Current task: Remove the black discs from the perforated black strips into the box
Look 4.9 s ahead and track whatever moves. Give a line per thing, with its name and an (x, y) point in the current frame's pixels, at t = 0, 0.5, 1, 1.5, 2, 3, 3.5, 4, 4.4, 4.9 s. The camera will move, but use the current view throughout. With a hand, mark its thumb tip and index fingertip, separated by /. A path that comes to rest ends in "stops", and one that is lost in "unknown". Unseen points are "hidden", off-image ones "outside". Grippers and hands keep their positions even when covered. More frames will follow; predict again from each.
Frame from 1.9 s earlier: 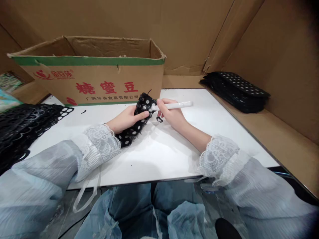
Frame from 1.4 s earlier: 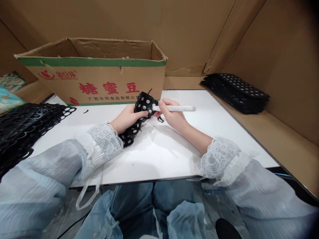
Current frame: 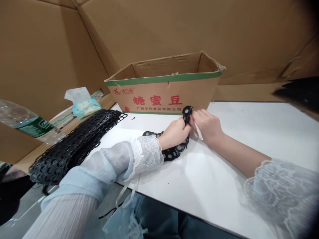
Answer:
black perforated strip with dots: (180, 142) (176, 136) (175, 135) (177, 138) (178, 135) (180, 140) stops
white pen-shaped tool: (197, 129) (205, 123) (213, 131) (236, 124) (233, 124) (224, 131) (216, 125) (222, 125) (222, 127) (228, 130)
left hand: (189, 124)/(189, 126) (188, 123)/(185, 129) (193, 126)/(186, 130) (196, 132)/(188, 136) (187, 122)/(185, 115) (187, 131)/(192, 128) (188, 135)/(191, 133) (187, 129)/(188, 127) (190, 130)/(193, 128) (192, 122)/(191, 128)
right hand: (191, 114)/(192, 121) (192, 115)/(196, 124) (200, 119)/(205, 128) (223, 108)/(212, 120) (218, 109)/(216, 125) (207, 116)/(212, 127) (200, 114)/(206, 124) (207, 113)/(212, 124) (206, 114)/(211, 126) (207, 117)/(210, 131)

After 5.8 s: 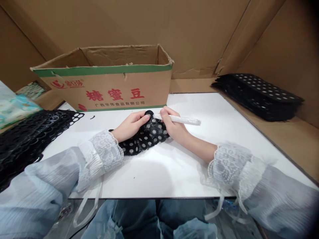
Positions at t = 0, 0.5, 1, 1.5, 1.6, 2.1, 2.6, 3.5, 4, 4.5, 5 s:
white pen-shaped tool: (177, 119) (173, 125) (164, 123) (179, 119) (177, 119) (176, 122) (167, 129) (182, 121) (180, 119) (180, 118) (169, 128)
left hand: (152, 116)/(151, 124) (152, 116)/(147, 124) (154, 118)/(149, 125) (150, 115)/(148, 120) (153, 119)/(150, 118) (153, 119)/(150, 120) (152, 121)/(146, 124) (150, 115)/(145, 116) (152, 119)/(152, 120) (154, 119)/(153, 123) (155, 122)/(152, 127)
right hand: (162, 109)/(165, 121) (156, 114)/(162, 121) (154, 111)/(156, 115) (162, 109)/(168, 120) (162, 110)/(167, 119) (160, 111)/(162, 120) (153, 117)/(156, 120) (164, 109)/(170, 119) (163, 110)/(167, 119) (163, 109)/(170, 120) (155, 115)/(158, 121)

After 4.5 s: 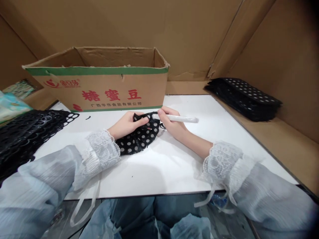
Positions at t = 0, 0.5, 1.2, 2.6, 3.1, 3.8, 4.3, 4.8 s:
black perforated strip with dots: (138, 137) (140, 141) (139, 137) (138, 140) (139, 138) (142, 135) (144, 133) (184, 143)
white pen-shaped tool: (175, 118) (165, 128) (173, 120) (165, 127) (177, 110) (186, 101) (189, 109) (189, 109)
left hand: (150, 119)/(150, 123) (151, 122)/(149, 127) (146, 118)/(149, 119) (149, 120)/(147, 124) (149, 116)/(146, 119) (146, 115)/(145, 117) (142, 111)/(143, 111) (162, 139)/(162, 134)
right hand: (159, 110)/(166, 120) (152, 116)/(155, 121) (158, 111)/(158, 119) (150, 116)/(154, 122) (163, 101)/(163, 105) (184, 101)/(181, 99) (159, 118)/(158, 111) (214, 127)/(218, 115)

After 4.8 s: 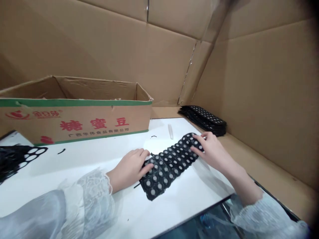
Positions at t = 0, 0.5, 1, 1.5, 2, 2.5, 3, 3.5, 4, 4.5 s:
black perforated strip with dots: (172, 163) (169, 160) (170, 153) (170, 150) (170, 151) (170, 151) (171, 151) (171, 155) (167, 154) (162, 159)
left hand: (152, 163)/(151, 158) (145, 157)/(143, 158) (149, 154)/(146, 153) (145, 146)/(144, 152) (143, 149)/(150, 143) (144, 146)/(147, 142) (138, 142)/(143, 148) (144, 148)/(143, 154) (141, 154)/(137, 157) (146, 157)/(146, 160)
right hand: (192, 145)/(193, 135) (140, 166)/(145, 155) (147, 147)/(153, 149) (142, 141)/(140, 142) (143, 139)/(141, 142) (142, 142)/(145, 140) (147, 138)/(141, 139) (144, 145)/(143, 146) (142, 150)/(142, 147) (157, 129)/(156, 136)

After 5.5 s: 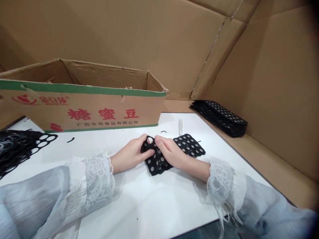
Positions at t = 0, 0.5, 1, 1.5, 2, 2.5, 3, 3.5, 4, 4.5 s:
black perforated strip with dots: (170, 153) (169, 153) (161, 155) (162, 154) (162, 157) stops
left hand: (154, 151)/(148, 148) (151, 146)/(146, 147) (154, 150)/(152, 146) (151, 145)/(145, 150) (155, 150)/(150, 149) (152, 151)/(152, 155) (152, 150)/(152, 157) (153, 159)/(152, 161) (156, 151)/(149, 153) (156, 153)/(151, 158)
right hand: (155, 138)/(158, 149) (154, 138)/(155, 140) (155, 136)/(156, 137) (160, 129)/(157, 134) (155, 136)/(152, 147) (151, 147)/(156, 152) (151, 146)/(157, 151) (169, 124)/(172, 133) (155, 143)/(158, 152) (154, 145)/(155, 152)

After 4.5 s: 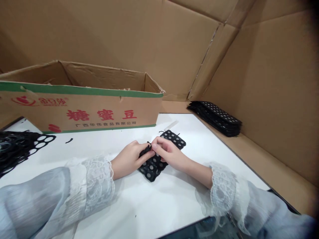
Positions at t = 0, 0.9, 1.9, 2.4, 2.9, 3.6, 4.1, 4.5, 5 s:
left hand: (154, 152)/(150, 157) (150, 143)/(145, 149) (155, 166)/(149, 141) (153, 156)/(153, 146) (149, 150)/(147, 150) (149, 156)/(151, 153) (150, 157)/(152, 156) (149, 151)/(146, 153) (146, 147)/(138, 153)
right hand: (152, 144)/(154, 151) (163, 132)/(166, 138) (144, 150)/(148, 159) (154, 141)/(159, 148) (154, 145)/(155, 145) (152, 148)/(157, 148) (154, 146)/(156, 147) (152, 149)/(155, 151) (165, 133)/(169, 139)

